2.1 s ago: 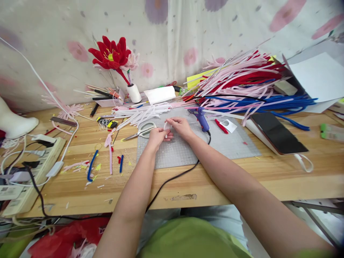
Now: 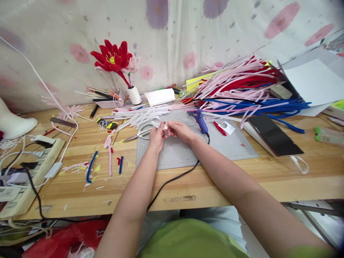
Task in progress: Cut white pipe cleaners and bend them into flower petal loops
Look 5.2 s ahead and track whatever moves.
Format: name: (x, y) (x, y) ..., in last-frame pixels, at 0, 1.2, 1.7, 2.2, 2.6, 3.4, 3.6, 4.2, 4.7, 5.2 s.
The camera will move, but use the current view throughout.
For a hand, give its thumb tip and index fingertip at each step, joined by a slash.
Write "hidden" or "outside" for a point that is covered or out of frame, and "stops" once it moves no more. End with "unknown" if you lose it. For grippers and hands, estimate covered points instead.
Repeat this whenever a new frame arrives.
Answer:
white pipe cleaner petal: (165, 127) (173, 122) (173, 121) (172, 121) (172, 123) (169, 121) (173, 125) (174, 128) (172, 123) (173, 127)
left hand: (165, 120)/(167, 123) (173, 126)/(173, 132) (171, 123)/(174, 129) (175, 127)/(173, 130) (172, 125)/(174, 130) (172, 126)/(169, 129) (174, 130)/(172, 132) (178, 136)/(174, 137) (177, 134)/(177, 135) (176, 134)/(174, 138)
right hand: (166, 123)/(167, 131) (165, 123)/(170, 126) (167, 121)/(169, 121) (167, 122)/(170, 121) (168, 122)/(169, 119) (167, 122)/(165, 120) (172, 118)/(171, 116) (174, 119)/(174, 115) (170, 128)/(169, 122) (173, 118)/(173, 119)

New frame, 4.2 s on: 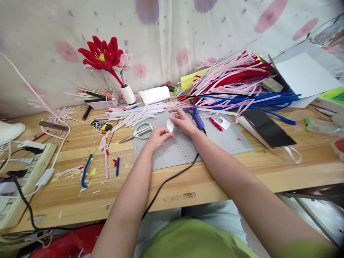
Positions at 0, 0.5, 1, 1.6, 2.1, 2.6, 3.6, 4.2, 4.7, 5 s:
white pipe cleaner petal: (170, 125) (168, 121) (169, 125) (166, 119) (162, 116) (163, 115) (167, 120) (161, 117) (164, 116) (164, 116)
left hand: (175, 133)/(170, 135) (174, 132)/(173, 133) (172, 132)/(171, 136) (171, 128)/(169, 131) (167, 124)/(166, 126) (165, 123)/(164, 125) (168, 127)/(168, 131) (159, 125)/(163, 125) (165, 126)/(165, 127) (141, 121)/(140, 123)
right hand: (170, 116)/(170, 112) (166, 126)/(165, 120) (168, 116)/(169, 117) (163, 124)/(166, 125) (161, 118)/(165, 124) (158, 118)/(165, 123) (157, 122)/(163, 126) (171, 117)/(171, 121) (176, 113)/(172, 117) (173, 115)/(171, 119)

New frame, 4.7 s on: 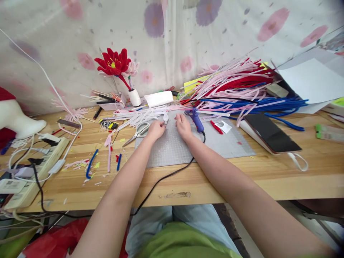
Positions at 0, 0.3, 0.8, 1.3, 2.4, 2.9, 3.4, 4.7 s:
white pipe cleaner: hidden hidden hidden (156, 117) (158, 126) (163, 130) (161, 126) (166, 129)
left hand: (166, 127)/(167, 128) (145, 122)/(143, 123) (146, 121)/(145, 120) (152, 120)/(155, 119) (163, 131)/(163, 132) (169, 136)/(165, 132) (165, 130)/(157, 130) (172, 135)/(169, 137)
right hand: (178, 115)/(174, 119) (174, 117)/(173, 121) (169, 119)/(171, 123) (165, 124)/(167, 114) (159, 129)/(164, 129) (165, 121)/(168, 125) (169, 116)/(165, 119) (169, 120)/(171, 122)

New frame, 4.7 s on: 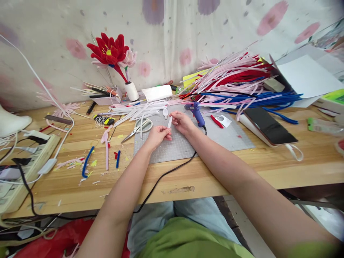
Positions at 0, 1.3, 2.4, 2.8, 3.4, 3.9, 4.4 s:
white pipe cleaner: (170, 123) (171, 128) (171, 134) stops
white pipe cleaner: hidden hidden hidden (147, 118) (159, 121) (158, 119) (163, 126)
white-handled scissors: (137, 130) (132, 138) (126, 136) (123, 137) stops
left hand: (173, 130)/(170, 132) (132, 136)/(137, 136) (130, 123)/(129, 119) (142, 121)/(145, 121) (158, 125)/(159, 130) (153, 121)/(156, 124) (164, 127)/(167, 130)
right hand: (170, 115)/(172, 116) (166, 119)/(167, 123) (167, 120)/(165, 119) (168, 123)/(164, 121) (161, 122)/(162, 119) (163, 117)/(166, 121) (161, 124)/(166, 125)

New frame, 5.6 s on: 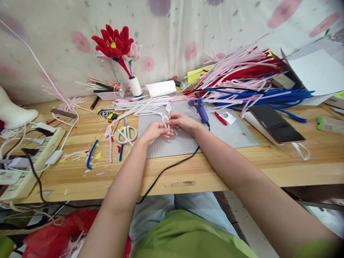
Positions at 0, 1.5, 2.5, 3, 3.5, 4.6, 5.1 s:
white pipe cleaner: (166, 123) (169, 122) (170, 123) (175, 125) stops
white pipe cleaner: hidden hidden hidden hidden hidden (146, 119) (163, 123)
left hand: (172, 130)/(171, 130) (174, 132)/(175, 128) (177, 131)/(175, 127) (153, 122)/(153, 118) (153, 122)/(154, 115) (135, 122)/(137, 122) (164, 121)/(164, 120)
right hand: (166, 123)/(169, 123) (167, 117)/(165, 118) (167, 116)/(168, 117) (171, 114)/(170, 114) (170, 117)/(169, 119) (169, 112)/(169, 117) (170, 119)/(170, 119)

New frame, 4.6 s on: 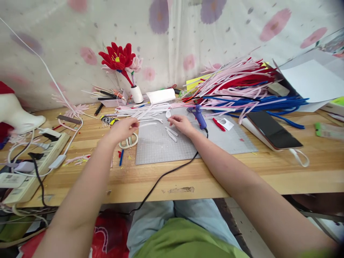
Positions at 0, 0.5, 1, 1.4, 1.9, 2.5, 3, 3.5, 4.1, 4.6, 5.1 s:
white pipe cleaner: (146, 125) (162, 129) (162, 128) (166, 121) (170, 127) stops
left hand: (136, 128)/(137, 128) (163, 127)/(163, 126) (160, 122)/(155, 123) (166, 123)/(166, 124) (173, 134)/(172, 135) (174, 134)/(172, 134) (172, 128)/(174, 130) (172, 128)/(174, 131) (171, 132)/(173, 134) (175, 132)/(176, 135) (172, 128)/(174, 129)
right hand: (168, 119)/(168, 123) (169, 125)/(169, 125) (161, 129)/(165, 132) (165, 122)/(168, 124) (169, 118)/(166, 120) (169, 119)/(170, 120) (168, 120)/(167, 120) (167, 124)/(167, 121) (167, 120)/(167, 124) (167, 122)/(169, 123) (168, 118)/(167, 120)

